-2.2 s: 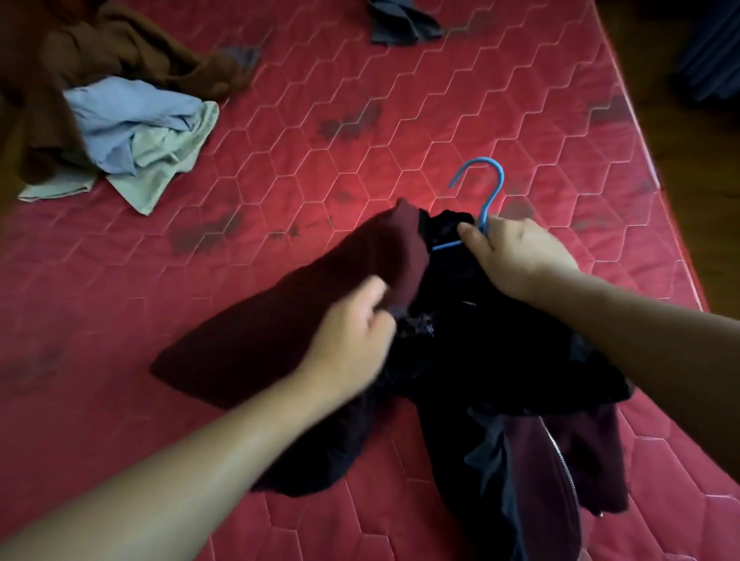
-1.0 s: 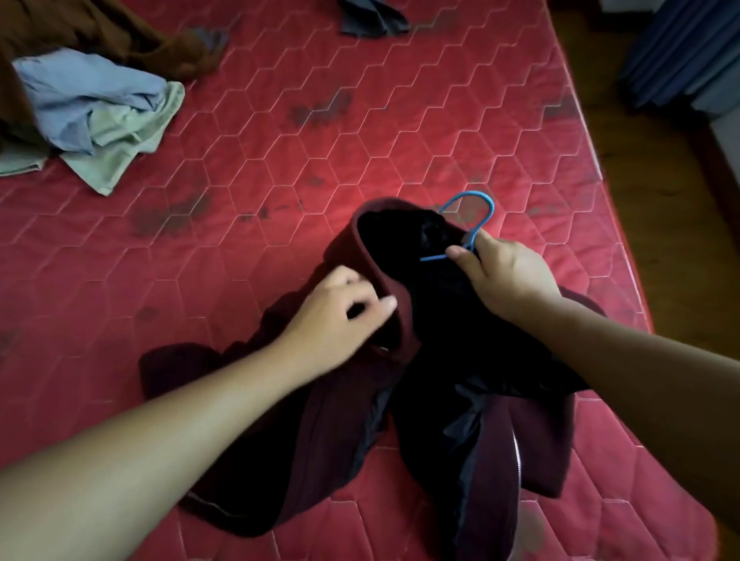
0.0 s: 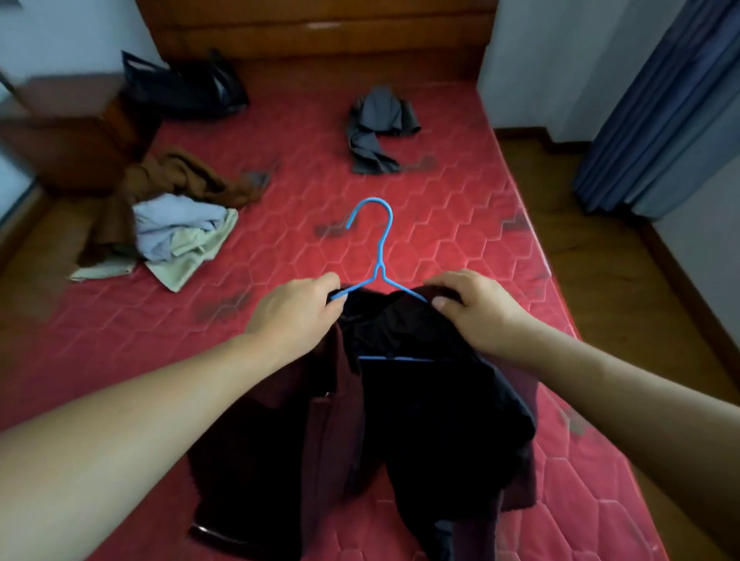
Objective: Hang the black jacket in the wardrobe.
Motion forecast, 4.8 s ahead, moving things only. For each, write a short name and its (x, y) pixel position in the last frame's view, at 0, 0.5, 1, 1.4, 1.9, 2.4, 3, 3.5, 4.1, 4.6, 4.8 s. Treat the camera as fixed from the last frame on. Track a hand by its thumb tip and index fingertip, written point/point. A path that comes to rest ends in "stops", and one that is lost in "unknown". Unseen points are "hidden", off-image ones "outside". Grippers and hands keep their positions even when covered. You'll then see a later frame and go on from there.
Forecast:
black and maroon jacket: (376, 416) (201, 240) hidden hidden hidden hidden hidden hidden hidden hidden hidden
blue clothes hanger: (380, 270) outside hidden hidden hidden hidden hidden hidden hidden hidden hidden
left hand: (342, 292)/(331, 298) outside unknown
right hand: (436, 299)/(423, 284) outside unknown

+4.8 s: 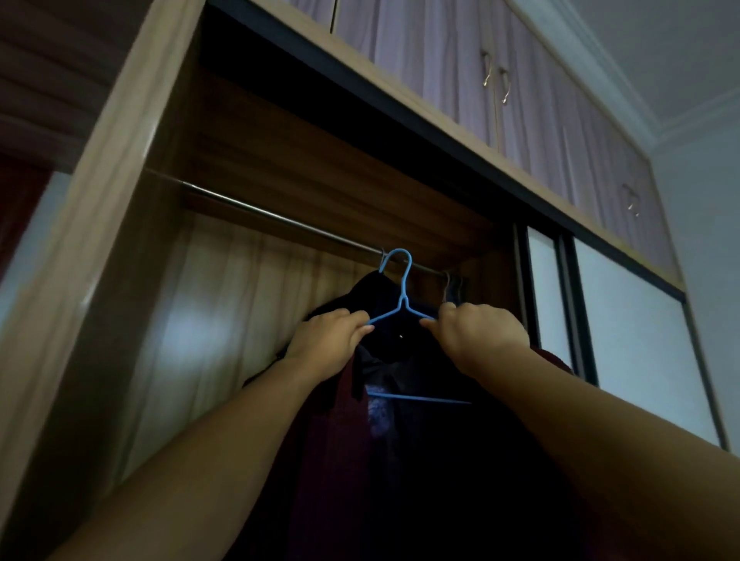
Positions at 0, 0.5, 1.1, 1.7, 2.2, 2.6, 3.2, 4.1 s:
black and maroon jacket: (399, 463) (366, 389) (350, 351) (342, 365) (340, 385) (341, 381) (344, 379) (340, 375)
blue clothes hanger: (404, 301) (369, 275) (360, 250) (341, 265) stops
left hand: (369, 325)/(360, 333) (344, 292)/(338, 300) (340, 262)/(335, 269) (314, 290)/(312, 281) (300, 301)/(293, 287) (311, 306)/(302, 295) (321, 328)/(303, 298) (334, 292)/(327, 275)
right hand: (425, 316)/(451, 319) (393, 285)/(403, 291) (385, 260)/(388, 262) (370, 276)/(376, 269) (397, 291)/(397, 278) (366, 285)/(367, 280) (345, 313)/(344, 287) (362, 301)/(360, 306)

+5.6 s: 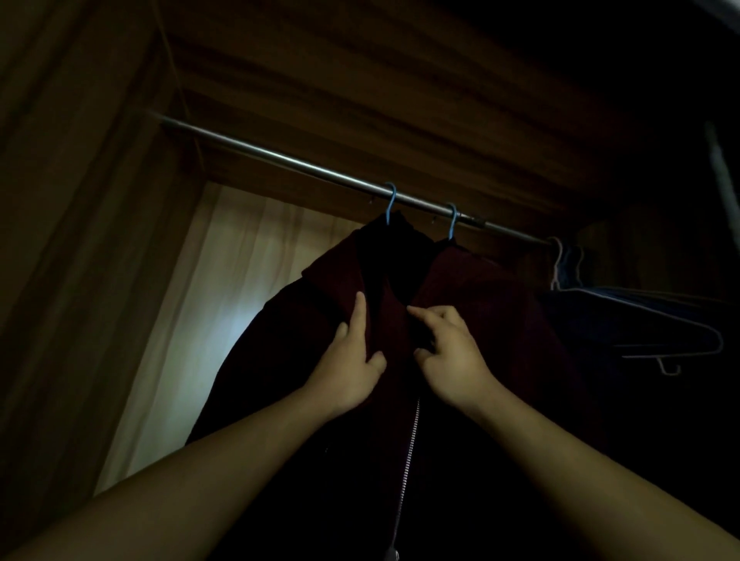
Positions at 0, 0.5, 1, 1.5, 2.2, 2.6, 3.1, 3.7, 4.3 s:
black and maroon jacket: (387, 399) (382, 433) (364, 488) (364, 488) (364, 488) (364, 488) hidden hidden hidden
left hand: (384, 350)/(358, 286) (419, 353)/(424, 354) outside outside outside outside/(287, 523) unknown
right hand: (421, 351)/(410, 304) (443, 382)/(421, 371) outside/(717, 504) outside outside outside outside unknown

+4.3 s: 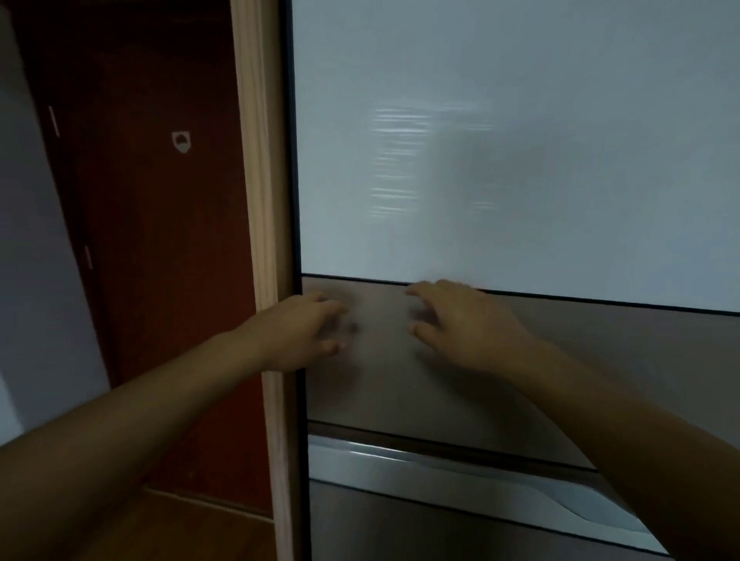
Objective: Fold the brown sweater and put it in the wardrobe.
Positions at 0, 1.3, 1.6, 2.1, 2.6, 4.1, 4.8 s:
left hand: (345, 343)/(348, 300) outside outside outside outside outside outside
right hand: (409, 323)/(408, 289) outside outside outside outside outside outside

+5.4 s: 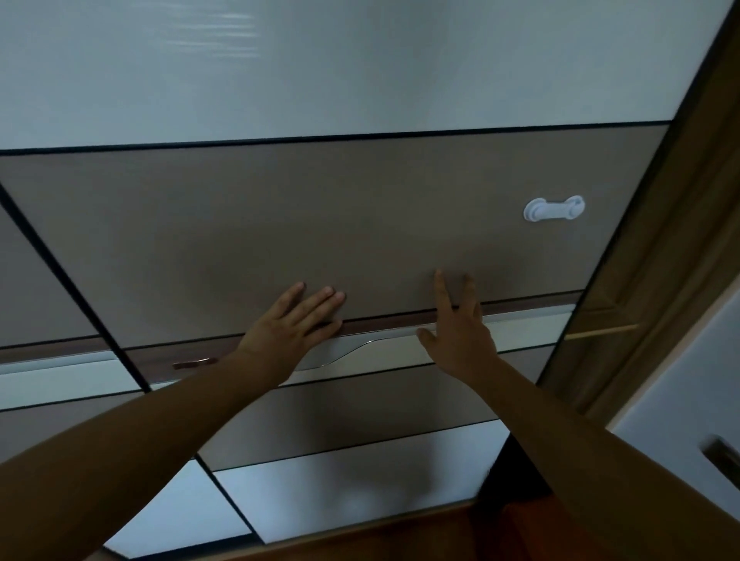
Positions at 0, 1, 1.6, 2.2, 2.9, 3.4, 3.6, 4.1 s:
sliding door with white latch: (347, 231) (89, 257) (60, 259) (5, 253) hidden hidden hidden hidden
left hand: (298, 339)/(342, 310) (77, 399)/(86, 333) (43, 410)/(34, 335) outside unknown
right hand: (415, 327)/(443, 269) (220, 336)/(224, 310) (156, 347)/(161, 310) (4, 499)/(26, 468) unknown

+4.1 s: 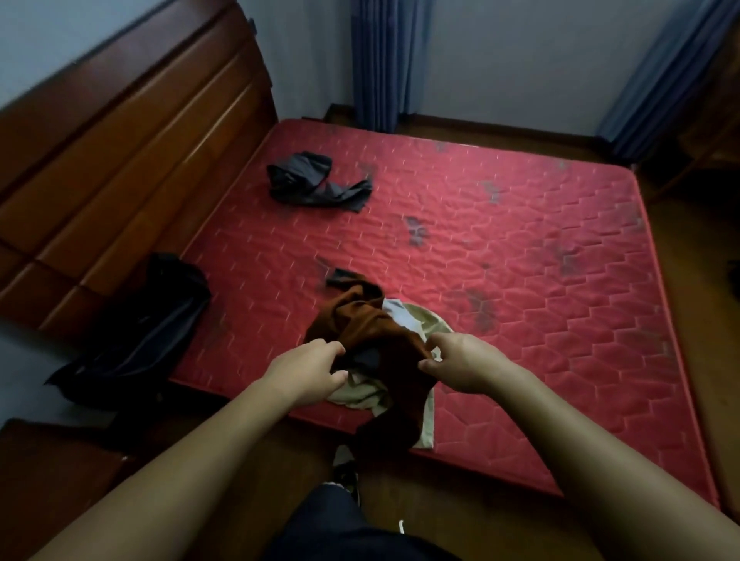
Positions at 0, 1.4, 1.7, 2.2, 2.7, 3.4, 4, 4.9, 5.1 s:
brown sweater: (376, 347) (378, 324) (390, 265) (489, 239) (688, 372) outside outside outside outside
left hand: (349, 369)/(345, 346) (360, 295)/(356, 284) (397, 190)/(393, 176) (587, 60)/(613, 45) outside outside outside outside outside
right hand: (419, 361)/(428, 355) (403, 300)/(404, 295) (407, 258)/(419, 214) (556, 161)/(561, 129) outside outside outside outside outside

